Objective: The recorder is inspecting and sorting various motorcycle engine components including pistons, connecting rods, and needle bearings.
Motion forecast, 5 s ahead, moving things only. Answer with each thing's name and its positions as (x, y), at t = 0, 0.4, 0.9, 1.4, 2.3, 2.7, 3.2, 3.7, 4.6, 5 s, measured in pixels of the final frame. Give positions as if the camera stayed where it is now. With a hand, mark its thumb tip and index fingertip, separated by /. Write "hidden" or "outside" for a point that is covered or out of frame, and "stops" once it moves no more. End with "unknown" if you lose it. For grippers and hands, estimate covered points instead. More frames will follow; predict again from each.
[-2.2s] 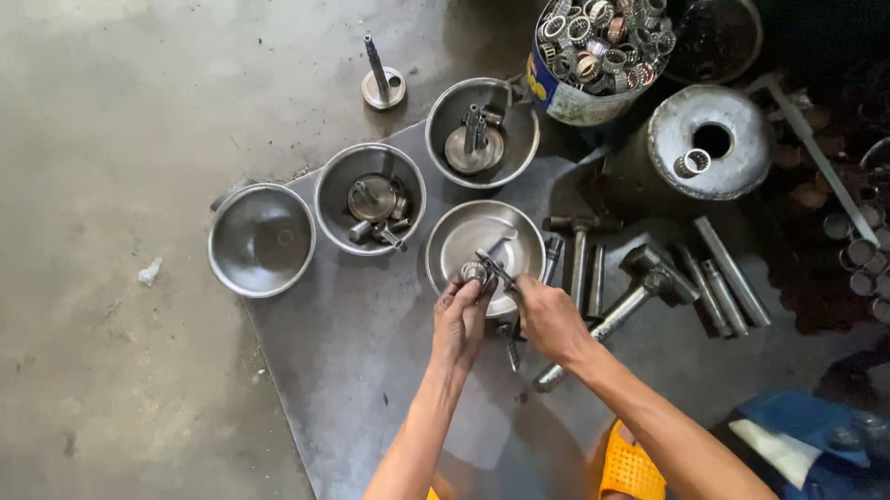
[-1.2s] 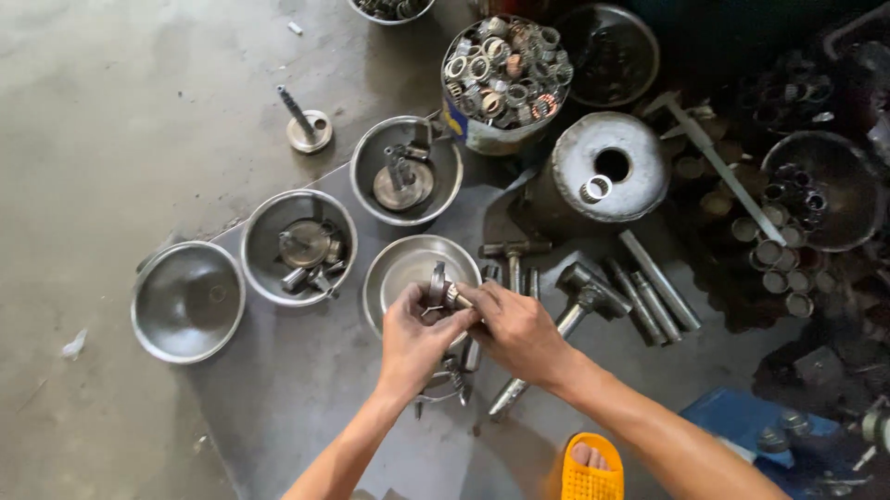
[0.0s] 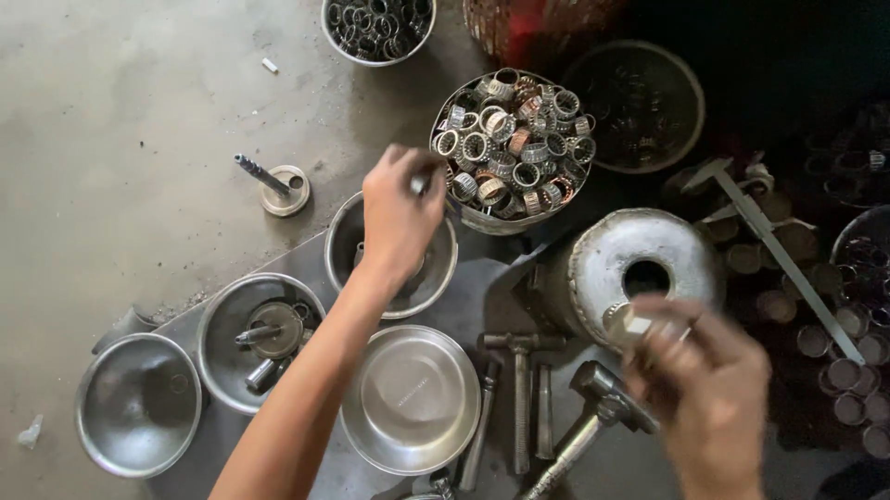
steel connecting rod: (419, 182) (431, 120) (395, 131) (668, 251) (632, 259) (632, 259) (632, 259) hidden hidden hidden
steel crank pin: (651, 328) (572, 387) (557, 406) (727, 406) (504, 386) hidden hidden hidden hidden hidden
left hand: (442, 171)/(441, 160) (453, 117)/(444, 117) (424, 119)/(410, 111) (676, 267)/(685, 220) (466, 403)/(470, 363) unknown
right hand: (656, 337)/(636, 312) (576, 392)/(562, 374) (563, 412)/(550, 391) (754, 414)/(715, 394) (504, 405)/(514, 362) unknown

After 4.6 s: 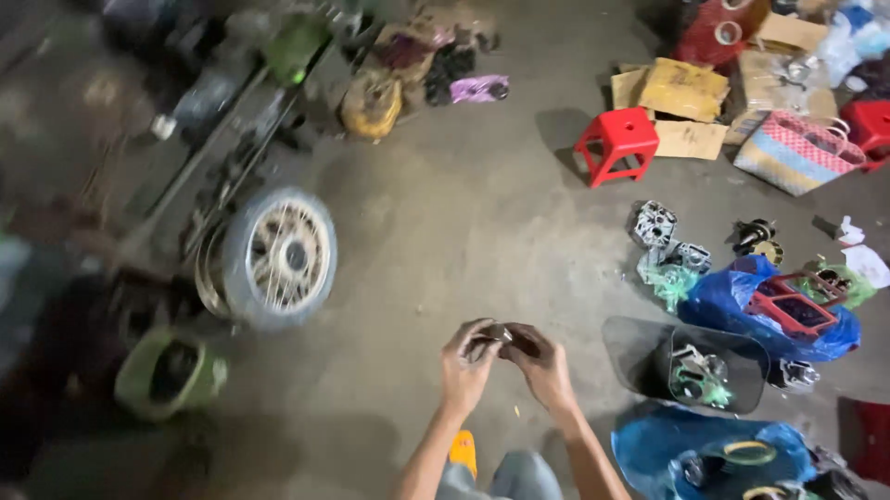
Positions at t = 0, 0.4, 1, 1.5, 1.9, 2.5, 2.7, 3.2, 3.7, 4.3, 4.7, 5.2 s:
steel crank pin: (499, 335) (574, 124) outside outside outside outside outside outside outside outside outside outside
left hand: (498, 346)/(493, 324) (566, 124)/(572, 112) outside outside outside outside outside outside outside outside outside outside
right hand: (507, 350)/(503, 332) (573, 133)/(574, 126) outside outside outside outside outside outside outside outside stops

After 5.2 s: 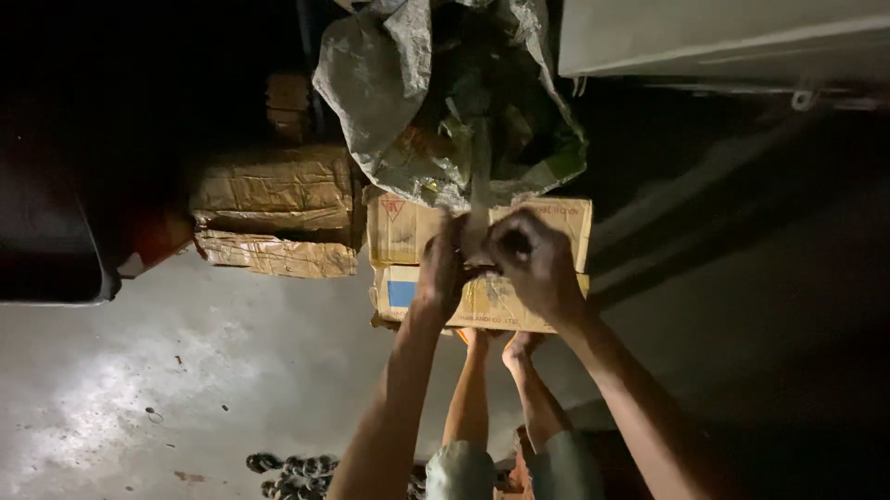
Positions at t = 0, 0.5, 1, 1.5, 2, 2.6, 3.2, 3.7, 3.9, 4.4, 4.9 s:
steel crank pin: (515, 246) (559, 199) (604, 151) outside hidden hidden hidden hidden hidden hidden hidden
small clear plastic bag: (478, 208) (436, 210) (452, 158) outside outside outside outside outside outside outside outside
left hand: (452, 226)/(471, 225) (428, 226)/(432, 207) (453, 168)/(455, 155) outside/(452, 432) outside outside outside outside outside outside outside
right hand: (494, 239)/(500, 229) (470, 106)/(456, 85) (579, 156)/(588, 142) outside unknown

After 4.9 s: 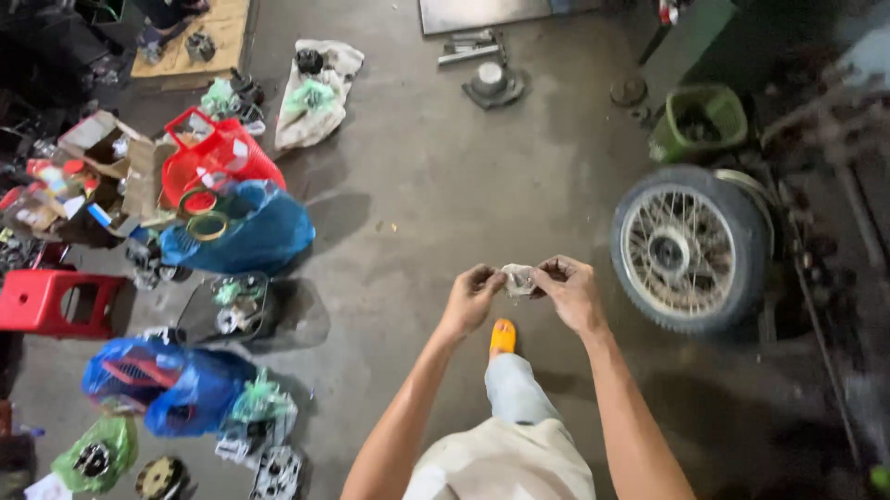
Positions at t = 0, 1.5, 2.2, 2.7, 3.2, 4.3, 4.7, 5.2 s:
shiny steel crank pin: (517, 282) outside outside outside outside outside outside outside
small clear plastic bag: (517, 279) outside outside outside outside hidden hidden hidden
left hand: (500, 275)/(501, 277) outside outside outside outside outside outside outside
right hand: (534, 272)/(533, 276) outside outside outside outside outside outside outside

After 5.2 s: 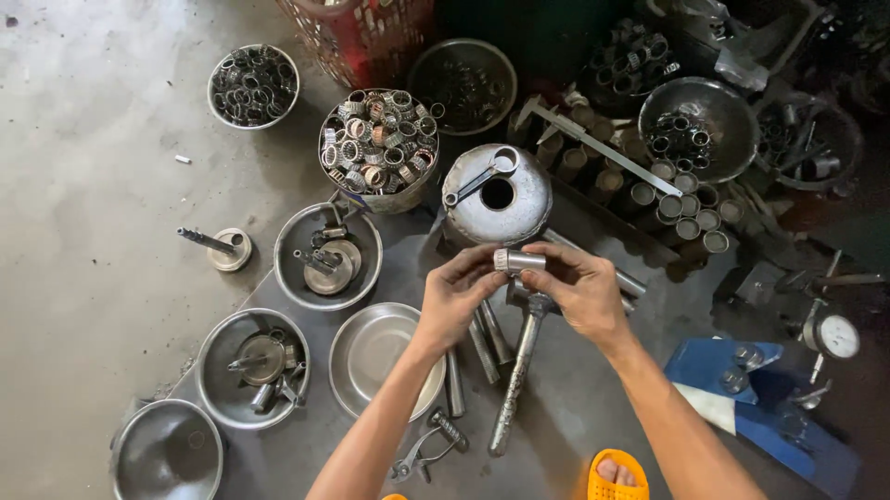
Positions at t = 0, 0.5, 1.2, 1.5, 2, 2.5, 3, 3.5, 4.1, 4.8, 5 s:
steel connecting rod: (481, 178) (505, 164) (463, 271) (471, 281) (475, 288) (527, 278) (527, 294) (531, 295) (529, 303) stops
shiny steel crank pin: (526, 260) (546, 259) (503, 277) (499, 283) (497, 289) (542, 283) (540, 301) (541, 304) (540, 312) stops
silver needle bearing: (501, 260) (534, 252) (486, 275) (483, 283) (483, 288) hidden hidden hidden hidden hidden hidden
left hand: (498, 277)/(495, 246) (518, 174)/(509, 120) (452, 272)/(461, 242) (467, 284)/(472, 252) (474, 291)/(477, 264) (521, 295)/(512, 268) (525, 310)/(514, 286) (523, 313)/(514, 292) (524, 322)/(513, 301) (526, 324)/(517, 307) (525, 322)/(516, 308)
right hand: (531, 274)/(529, 249) (554, 266)/(546, 249) (498, 294)/(501, 265) (494, 298)/(499, 270) (493, 300)/(495, 277) (572, 235)/(532, 246) (557, 260)/(529, 281) (560, 254)/(536, 273) (541, 270)/(534, 291) stops

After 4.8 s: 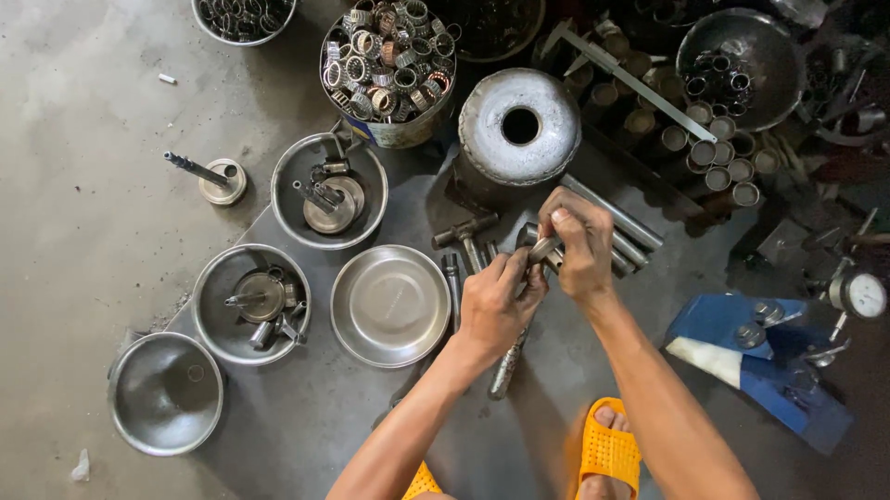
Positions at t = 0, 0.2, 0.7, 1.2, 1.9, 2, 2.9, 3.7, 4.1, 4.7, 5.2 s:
spring-handled metal pliers: (452, 383) (452, 383) (452, 383) (452, 383) (452, 383) (452, 383) (452, 383) (452, 383) (452, 383) (400, 376) (430, 465)
steel connecting rod: (541, 251) (539, 248) (556, 251) (516, 223) (548, 247) (548, 252) (495, 259) (463, 143) (492, 117) (484, 123) (484, 123)
shiny steel crank pin: (552, 258) (550, 255) (548, 238) (529, 236) (552, 254) (538, 244) (516, 240) (558, 146) (548, 154) stops
silver needle bearing: hidden hidden hidden hidden hidden hidden hidden hidden hidden (419, 90) (328, 315)
left hand: (539, 270)/(530, 251) (538, 267)/(531, 252) (553, 276)/(545, 252) (510, 249)/(509, 233) (539, 275)/(532, 251) (543, 281)/(538, 258) (489, 259)/(515, 285) (464, 148)/(466, 138) (523, 120)/(513, 106) (431, 115)/(420, 108) (333, 325)/(336, 315)
right hand: (558, 213)/(548, 232) (558, 211)/(549, 228) (586, 193)/(573, 227) (548, 188)/(540, 204) (576, 198)/(561, 229) (576, 200)/(561, 234) (524, 245)/(499, 235) (548, 169)/(571, 142) (565, 253)/(565, 249) (445, 419)/(407, 397) (463, 488)/(494, 454)

